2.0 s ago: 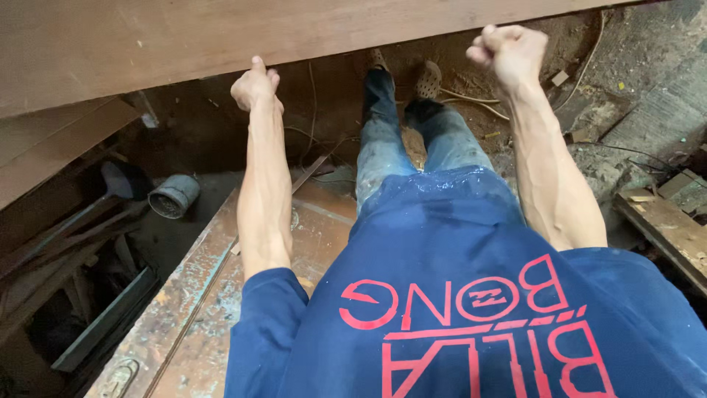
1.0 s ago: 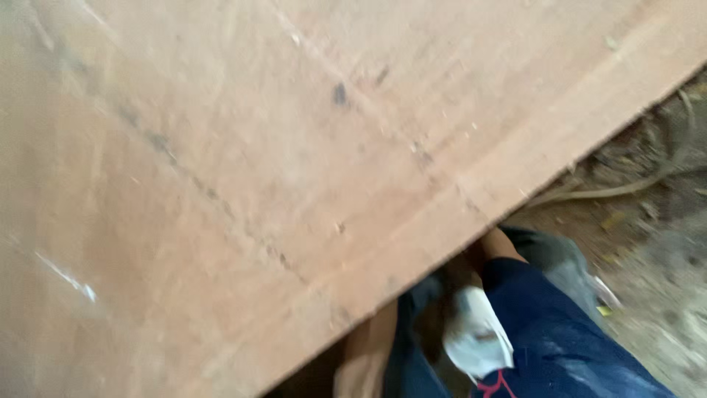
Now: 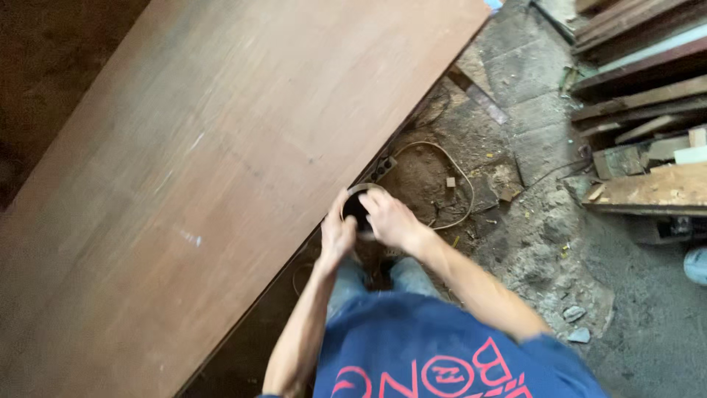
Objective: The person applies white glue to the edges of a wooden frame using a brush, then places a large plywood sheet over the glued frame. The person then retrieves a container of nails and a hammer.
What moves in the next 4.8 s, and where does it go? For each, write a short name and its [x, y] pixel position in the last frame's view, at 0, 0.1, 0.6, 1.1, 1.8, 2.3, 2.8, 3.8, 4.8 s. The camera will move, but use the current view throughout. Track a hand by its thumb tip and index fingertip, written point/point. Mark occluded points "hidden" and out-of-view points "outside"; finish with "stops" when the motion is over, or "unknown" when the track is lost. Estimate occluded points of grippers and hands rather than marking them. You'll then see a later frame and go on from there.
red and white nail can: [361, 210] [342, 196] [315, 200] [311, 208] [306, 219] [304, 219] [325, 214] [316, 207] [308, 212]
left hand: [346, 224]/[343, 193] [330, 212]/[321, 181] [305, 225]/[287, 212] [302, 230]/[285, 220] [295, 239]/[280, 231] [290, 238]/[277, 225] [312, 230]/[297, 208] [304, 217]/[296, 199] [314, 224]/[307, 216]
right hand: [369, 220]/[364, 205] [348, 212]/[342, 192] [314, 211]/[308, 201] [309, 222]/[302, 209] [306, 224]/[304, 216] [312, 168]/[308, 168] [328, 225]/[323, 216] [322, 210]/[325, 211] [360, 147]/[362, 150]

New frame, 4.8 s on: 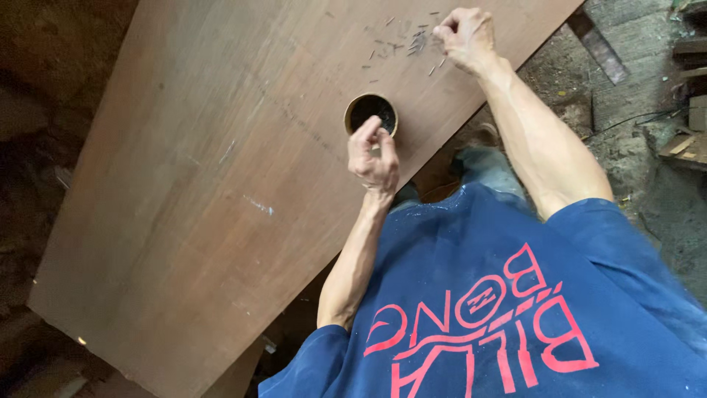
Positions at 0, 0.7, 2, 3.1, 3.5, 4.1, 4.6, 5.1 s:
large plywood sheet: [254, 149] [254, 149] [254, 149] [254, 149] [420, 227] [427, 217] [449, 126] [443, 83]
left hand: [382, 131]/[376, 120] [552, 32]/[547, 24] outside [457, 136]/[458, 138] [410, 167]/[409, 167] [406, 177]/[406, 178] [414, 173]/[415, 173] [424, 167]/[424, 169]
right hand: [443, 30]/[444, 34] [580, 6]/[569, 19] outside [568, 22]/[580, 5] [545, 32]/[555, 16] [562, 12]/outside outside outside

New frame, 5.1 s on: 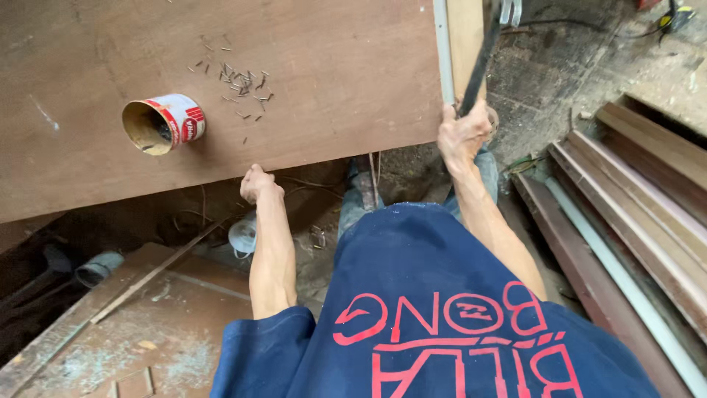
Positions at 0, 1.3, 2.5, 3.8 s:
claw hammer with dark handle: [482, 62] [478, 114] [462, 132] [497, 221]
large plywood sheet: [204, 83] [218, 6] [218, 150] [419, 35]
left hand: [255, 163]/[254, 165] [274, 146]/[277, 146] [250, 147]/[248, 149] [492, 143]/[494, 135]
right hand: [447, 103]/[461, 101] [465, 104]/[476, 107] [443, 124]/[454, 110] [498, 219]/[484, 217]

